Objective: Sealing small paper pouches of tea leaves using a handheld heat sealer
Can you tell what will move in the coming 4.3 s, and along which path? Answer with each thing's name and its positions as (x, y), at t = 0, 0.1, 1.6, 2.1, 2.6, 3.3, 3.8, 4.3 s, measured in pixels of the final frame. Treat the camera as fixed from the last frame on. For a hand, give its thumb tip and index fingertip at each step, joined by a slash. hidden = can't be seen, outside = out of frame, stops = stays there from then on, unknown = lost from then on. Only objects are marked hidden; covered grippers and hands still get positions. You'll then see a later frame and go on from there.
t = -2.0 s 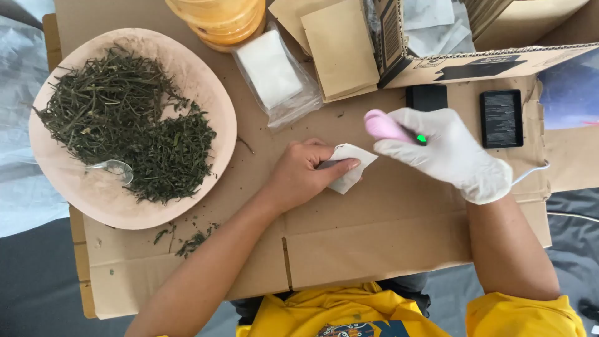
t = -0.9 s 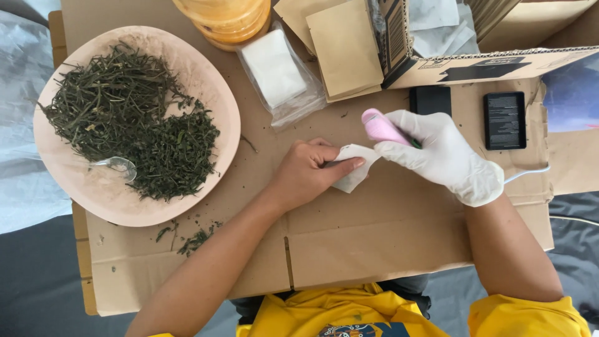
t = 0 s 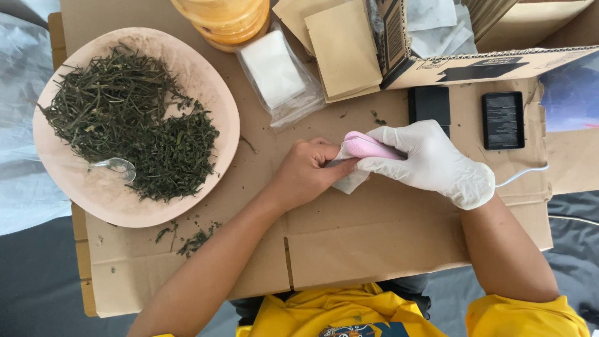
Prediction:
pink handheld heat sealer: (379, 150) (380, 148) (373, 154) (370, 152) (372, 150) (383, 139) (382, 148) (381, 149)
left hand: (350, 160)/(348, 168) (350, 161)/(347, 170) (349, 165)/(326, 183) (346, 163)/(320, 182) (355, 159)/(319, 182) (353, 161)/(353, 161) (352, 159)/(354, 145) (353, 159)/(354, 164)
right hand: (363, 167)/(363, 142) (366, 166)/(365, 141) (355, 170)/(355, 147) (357, 169)/(359, 147) (357, 170)/(360, 145) (368, 151)/(365, 136) (362, 168)/(362, 138) (360, 170)/(361, 137)

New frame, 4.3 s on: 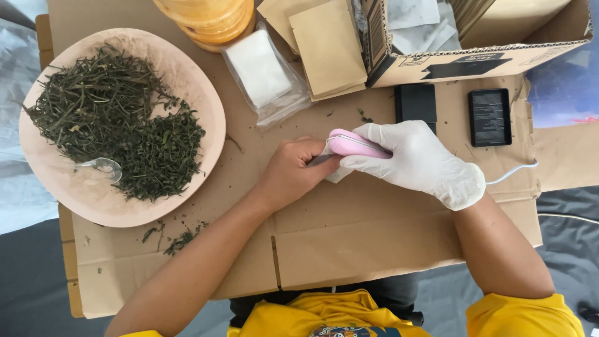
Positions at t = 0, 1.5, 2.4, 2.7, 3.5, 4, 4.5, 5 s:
pink handheld heat sealer: (364, 146) (373, 137) (373, 141) (378, 136) (395, 122) (382, 133) (385, 134) (375, 145)
white filled tea bag: (334, 163) (334, 138) (326, 141) (327, 133) (344, 115) (333, 134) (335, 151) (342, 162)
left hand: (338, 157)/(339, 161) (322, 132)/(323, 129) (319, 128)/(317, 127) (315, 123)/(315, 121) (309, 125)/(310, 123) (324, 133)/(325, 129) (332, 140)/(330, 144) (345, 154)/(340, 157)
right hand: (344, 167)/(345, 134) (353, 157)/(359, 129) (350, 163)/(357, 134) (353, 159)/(362, 129) (374, 141)/(380, 118) (361, 153)/(366, 129) (355, 162)/(360, 127) (354, 178)/(357, 136)

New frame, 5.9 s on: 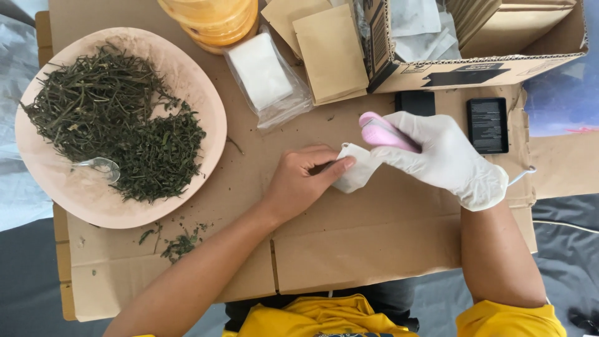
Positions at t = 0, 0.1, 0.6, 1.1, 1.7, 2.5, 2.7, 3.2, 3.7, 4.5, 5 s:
pink handheld heat sealer: (392, 135) (386, 144) (378, 151) (377, 151) (378, 152) (389, 148) (392, 145) (390, 143) (378, 154) (377, 158) (387, 159)
white filled tea bag: (356, 168) (353, 167) (347, 164) (349, 167) (346, 157) (337, 143) (337, 142) (343, 146) (347, 160) (350, 168) (355, 177)
left hand: (349, 160)/(354, 164) (350, 159)/(356, 163) (344, 155)/(344, 133) (339, 151)/(340, 148) (336, 149)/(341, 149) (316, 138)/(319, 138) (318, 138)/(317, 140) (321, 142)/(320, 141) (341, 155)/(343, 149) (348, 166)/(351, 159) (351, 163)/(353, 163)
right hand: (370, 155)/(372, 127) (360, 167)/(361, 133) (361, 175)/(362, 147) (359, 172)/(361, 145) (360, 172)/(366, 148) (364, 171)/(370, 145) (378, 164)/(371, 129) (376, 163)/(373, 130) (358, 178)/(366, 152) (355, 179)/(357, 159) (363, 156)/(358, 157)

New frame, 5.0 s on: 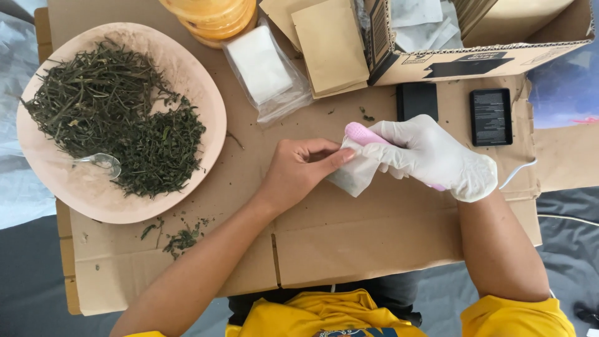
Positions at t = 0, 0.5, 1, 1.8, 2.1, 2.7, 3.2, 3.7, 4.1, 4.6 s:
pink handheld heat sealer: (388, 150) (389, 160) (380, 164) (392, 152) (391, 152) (394, 153) (379, 154) (420, 133) (375, 149) (372, 153)
white filled tea bag: (356, 168) (354, 170) (347, 175) (355, 162) (353, 163) (354, 163) (351, 174) (352, 174) (343, 168) (342, 168)
left hand: (351, 154)/(353, 154) (349, 155)/(353, 157) (352, 171)/(358, 165) (352, 181)/(356, 174) (353, 175)/(357, 174) (361, 192)/(365, 182) (349, 171)/(354, 172) (352, 173)/(309, 180) (347, 161)/(355, 161) (343, 162)/(347, 151)
right hand: (363, 148)/(359, 149) (356, 140)/(373, 169) (340, 157)/(337, 168) (359, 141)/(359, 148) (358, 146)/(354, 149) (362, 149)/(356, 147) (357, 159)/(352, 151) (395, 115)/(395, 132) (366, 169)/(359, 146) (362, 180)/(358, 146)

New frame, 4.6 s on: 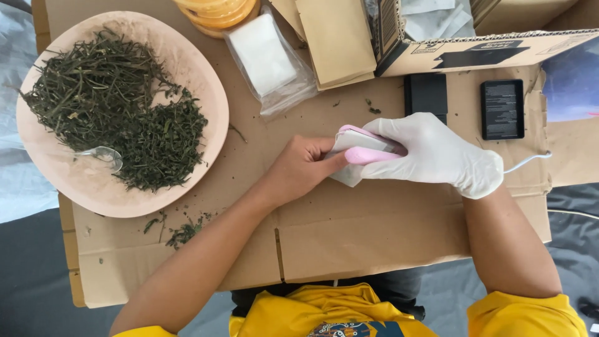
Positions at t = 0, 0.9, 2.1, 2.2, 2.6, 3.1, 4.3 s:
pink handheld heat sealer: (378, 147) (376, 142) (389, 125) (376, 129) (366, 146) (376, 164) (376, 164)
white filled tea bag: (347, 162) (352, 168) (347, 159) (325, 153) (318, 143) (322, 138) (333, 142)
left hand: (349, 156)/(353, 145) (353, 155)/(359, 165) (347, 159)/(355, 162) (325, 146)/(289, 173) (317, 134)/(278, 168) (315, 128)/(315, 136) (331, 134)/(287, 160)
right hand: (368, 174)/(364, 139) (366, 158)/(361, 142) (372, 142)/(368, 118) (352, 150)/(363, 111) (333, 149)/(362, 133) (370, 135)/(375, 91) (354, 81)/(353, 26)

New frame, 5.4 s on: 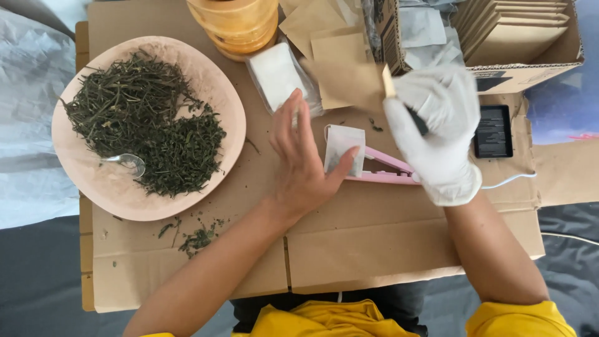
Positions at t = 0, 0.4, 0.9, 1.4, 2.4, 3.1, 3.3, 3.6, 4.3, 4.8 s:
brown kraft paper pouch: (351, 84) (331, 128) (333, 130) (329, 127) (324, 203) (309, 123) (310, 106) (304, 112) (306, 123) (320, 130)
left hand: (355, 147)/(304, 104) (352, 147)/(333, 103) (357, 140)/(349, 104) (353, 136)/(353, 103) (339, 215)/(341, 191) (328, 139)/(325, 97) (326, 125)/(322, 83) (326, 130)/(323, 85) (338, 143)/(329, 94) (340, 150)/(344, 101)
right hand: (394, 91)/(390, 99) (350, 143)/(358, 130) (361, 127)/(364, 124) (361, 128)/(362, 122) (356, 212)/(350, 204) (341, 130)/(341, 127) (336, 120)/(336, 113) (331, 119)/(332, 112) (339, 134)/(340, 126) (339, 135)/(346, 132)

